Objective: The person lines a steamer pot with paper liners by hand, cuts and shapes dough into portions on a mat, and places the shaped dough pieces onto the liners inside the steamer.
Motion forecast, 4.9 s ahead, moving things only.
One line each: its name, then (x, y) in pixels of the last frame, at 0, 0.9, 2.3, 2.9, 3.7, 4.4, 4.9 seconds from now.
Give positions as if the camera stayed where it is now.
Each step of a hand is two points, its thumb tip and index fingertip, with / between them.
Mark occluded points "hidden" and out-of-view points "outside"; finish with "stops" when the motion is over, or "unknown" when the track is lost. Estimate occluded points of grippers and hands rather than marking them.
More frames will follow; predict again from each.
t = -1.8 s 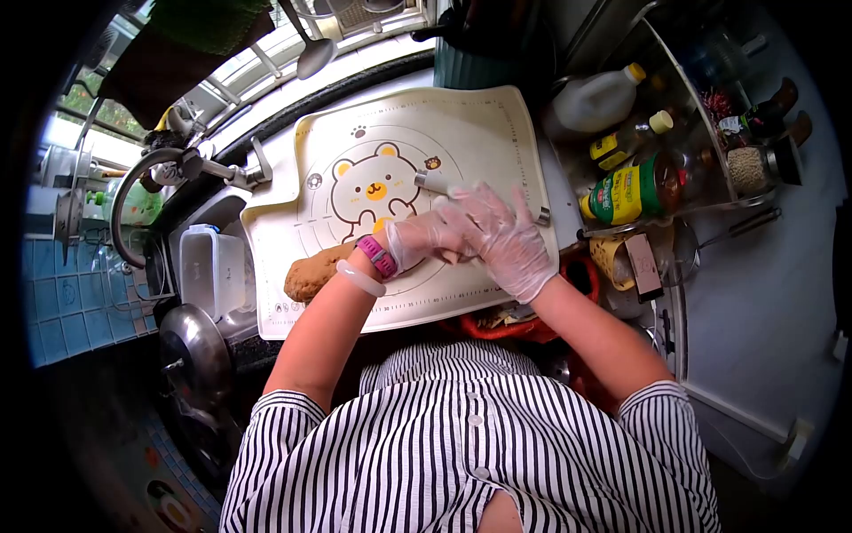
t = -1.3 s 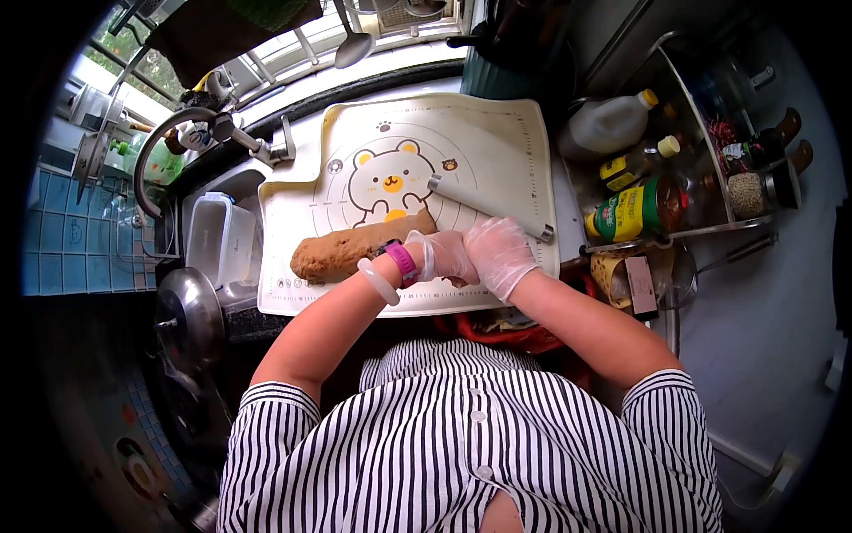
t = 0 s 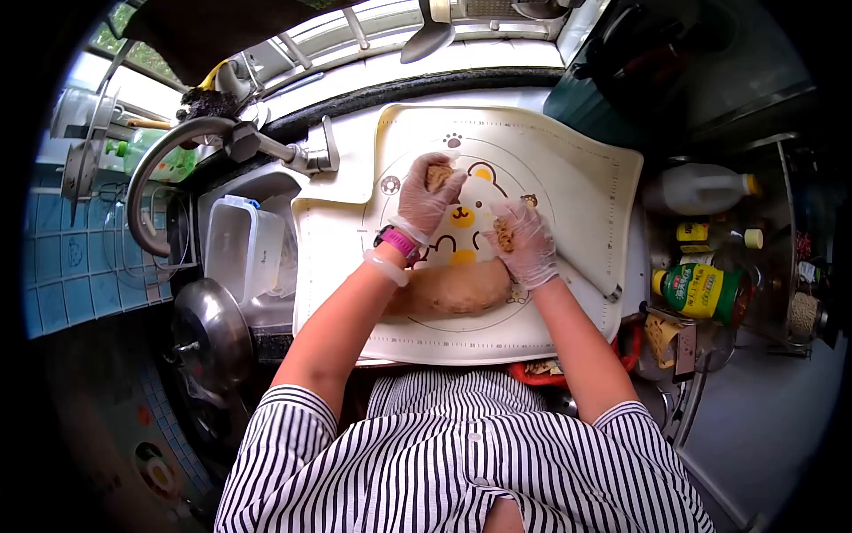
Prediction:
small brown dough piece: (438, 177) (445, 184) (437, 193) (440, 193) (445, 193) (445, 193) (435, 194)
small brown dough piece: (505, 233) (536, 208) (536, 208) (536, 208) (536, 208) (532, 206) (521, 218)
white rolling pin with metal ends: (572, 257) (574, 220) (595, 215) stops
left hand: (462, 180)/(448, 161) (458, 202)/(443, 145) (409, 165)/(429, 158) (451, 166)/(456, 147) (522, 189)/(525, 168) (487, 172)/(503, 161) (445, 227)/(438, 153)
right hand: (489, 233)/(498, 202) (551, 202)/(557, 181) (486, 148)/(454, 147) (533, 212)/(523, 207) (593, 202)/(568, 181) (519, 203)/(556, 175) (501, 214)/(516, 176)

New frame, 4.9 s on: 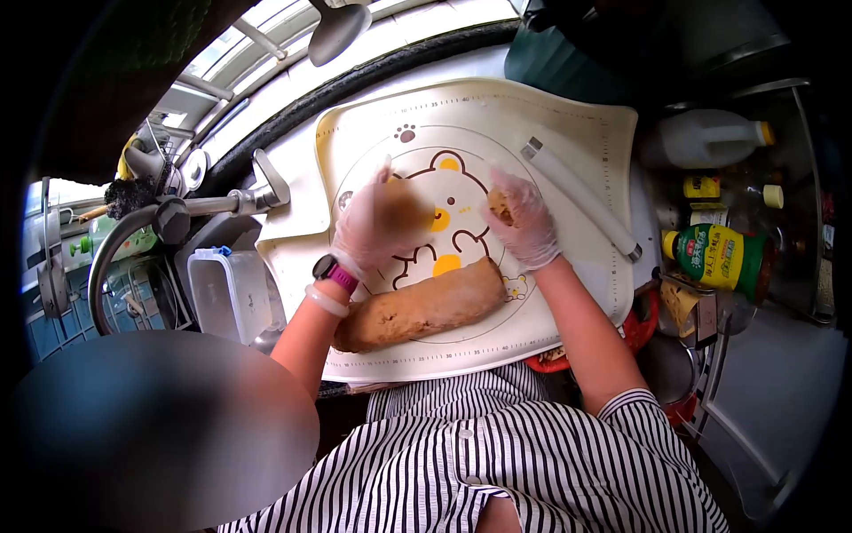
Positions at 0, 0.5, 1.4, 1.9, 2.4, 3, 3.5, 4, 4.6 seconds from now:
small brown dough piece: (395, 205) (407, 201) (336, 423) outside outside outside outside outside outside
small brown dough piece: (502, 207) (495, 194) (512, 329) outside outside outside outside stops
left hand: (417, 237)/(387, 159) (431, 213)/(407, 158) (340, 440)/(312, 388) outside outside outside outside outside outside
right hand: (477, 208)/(485, 163) (474, 207)/(494, 154) (502, 351)/(486, 304) outside outside outside outside outside outside

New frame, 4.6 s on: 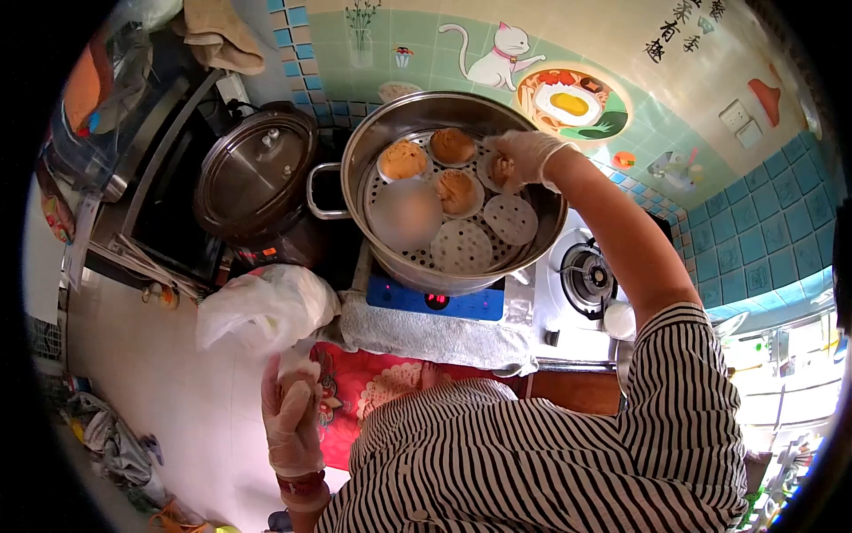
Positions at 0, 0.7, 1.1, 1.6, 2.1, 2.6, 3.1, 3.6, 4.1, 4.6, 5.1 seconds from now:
small brown dough piece: (301, 397) (517, 215) (522, 221) (523, 217) (525, 220) hidden hidden hidden hidden hidden hidden
left hand: (300, 393)/(283, 357) (524, 217)/(535, 175) (529, 218)/(547, 192) (516, 232)/(524, 202) (522, 238)/(516, 201) (622, 353)/(623, 349) (593, 527)/(606, 521) outside/(634, 532) outside outside/(628, 528) outside/(629, 525)
right hand: (517, 193)/(492, 155) (621, 329)/(623, 310) (614, 350)/(618, 333) (609, 341)/(612, 324) (613, 353)/(616, 337) (565, 481)/(568, 474) outside outside outside outside outside

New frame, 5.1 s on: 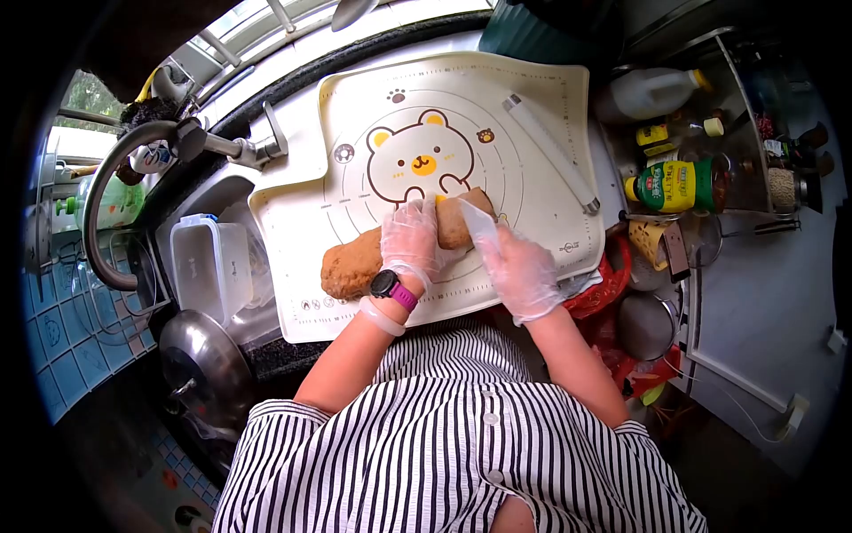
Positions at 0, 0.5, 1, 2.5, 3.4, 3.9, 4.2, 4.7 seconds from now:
long brown dough log: (402, 247) (396, 244) (377, 255) (390, 257) stops
small brown dough piece: hidden (451, 192) (451, 192) (451, 192) (568, 240) (559, 254) (554, 261) hidden
small brown dough piece: hidden hidden hidden (460, 202) (542, 250) (549, 279) (512, 276) (498, 288)
translucent white dough scraper: (479, 227) (452, 201) (467, 183) (544, 225) (611, 263) hidden hidden hidden
left hand: (458, 249)/(430, 197) (445, 239)/(427, 209) (433, 266)/(415, 203) (477, 219)/(464, 195) (565, 237)/(558, 220) (578, 275)/(573, 247) (540, 277)/(531, 262) (526, 295)/(528, 272)
right hand: (484, 240)/(496, 238) (454, 210)/(467, 215) (473, 175)/(481, 175) (539, 233)/(559, 190) (546, 218)/(531, 198) (537, 247)/(531, 222) (546, 265)/(538, 243) (507, 239)/(488, 209)

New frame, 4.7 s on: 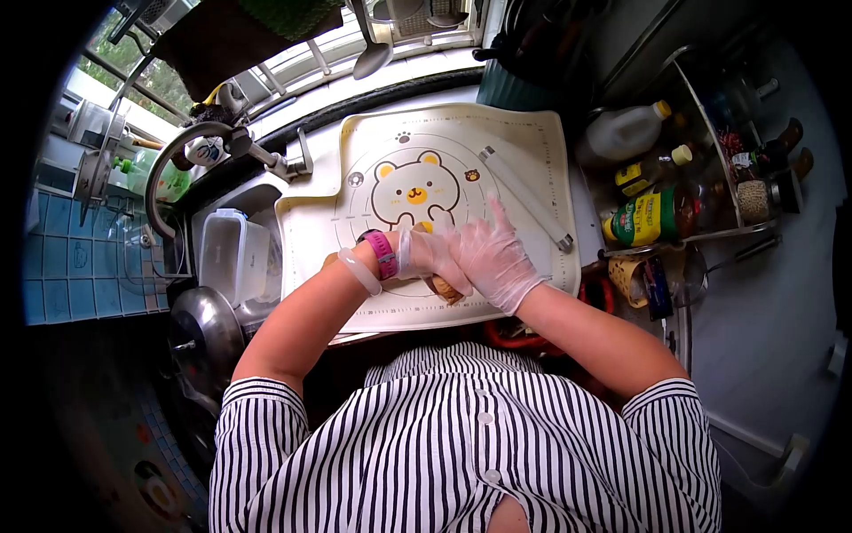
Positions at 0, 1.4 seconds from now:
small brown dough piece: (446, 286) (425, 166)
left hand: (466, 293)/(477, 279) (439, 179)/(432, 149)
right hand: (462, 250)/(448, 224) (445, 210)/(459, 180)

